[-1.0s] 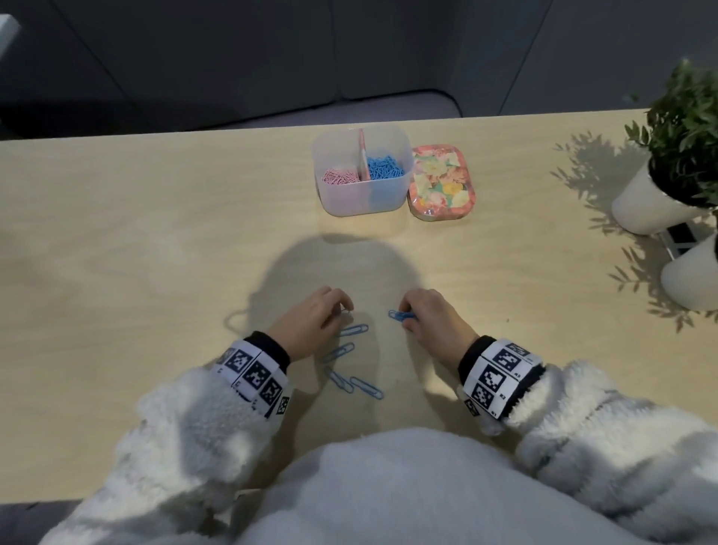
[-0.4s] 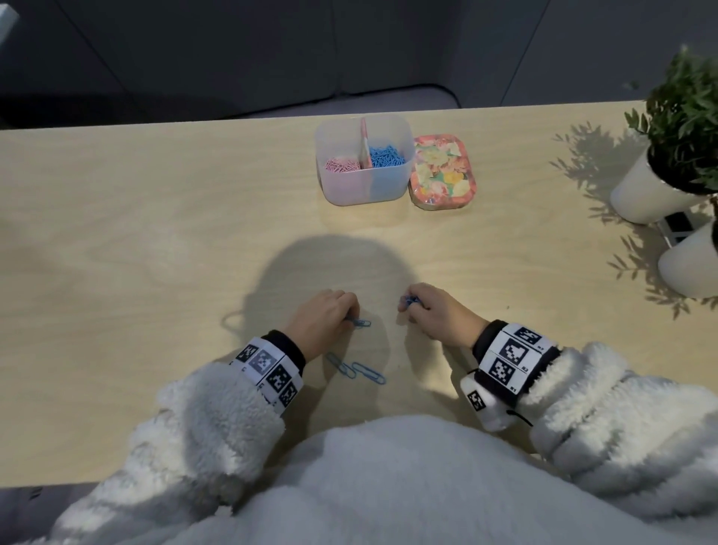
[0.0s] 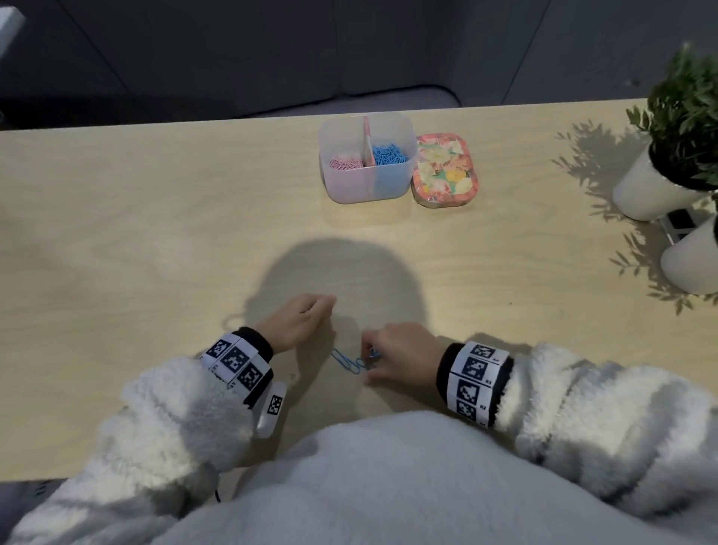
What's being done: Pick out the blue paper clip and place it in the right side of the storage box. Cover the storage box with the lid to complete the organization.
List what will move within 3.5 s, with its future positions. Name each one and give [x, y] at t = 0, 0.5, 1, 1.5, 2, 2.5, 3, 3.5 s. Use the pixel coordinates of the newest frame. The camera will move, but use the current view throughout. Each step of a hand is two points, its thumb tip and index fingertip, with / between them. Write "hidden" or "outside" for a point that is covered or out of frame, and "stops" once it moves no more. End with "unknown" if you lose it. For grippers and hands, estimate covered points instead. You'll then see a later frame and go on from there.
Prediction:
floral box lid: [444, 170] [444, 170] [444, 170] [444, 170] [443, 170] [456, 117] [373, 161] [369, 169]
translucent divided storage box: [368, 157] [368, 157] [368, 157] [368, 157] [368, 158] [365, 186] [372, 198] [371, 205]
small bunch of blue paper clips: [374, 353] [424, 228] hidden hidden hidden hidden hidden hidden
blue paper clip: [358, 320] [352, 321] [378, 245] hidden hidden hidden hidden hidden
blue paper clip: [346, 362] [361, 339] hidden hidden hidden hidden hidden hidden
left hand: [342, 297]/[320, 318] [365, 335]/[355, 327] [381, 251]/[373, 252] [405, 126]/[389, 128] [324, 157]/[314, 124] [320, 186]/[312, 152] [321, 144]/[326, 148] [319, 149]/[330, 146]
right hand: [363, 375]/[367, 354] [409, 238]/[414, 241] [393, 129]/[385, 130] [457, 167]/[460, 164] [442, 185]/[478, 187] [515, 89]/[519, 67] [383, 125]/[400, 130] [388, 138]/[402, 144]

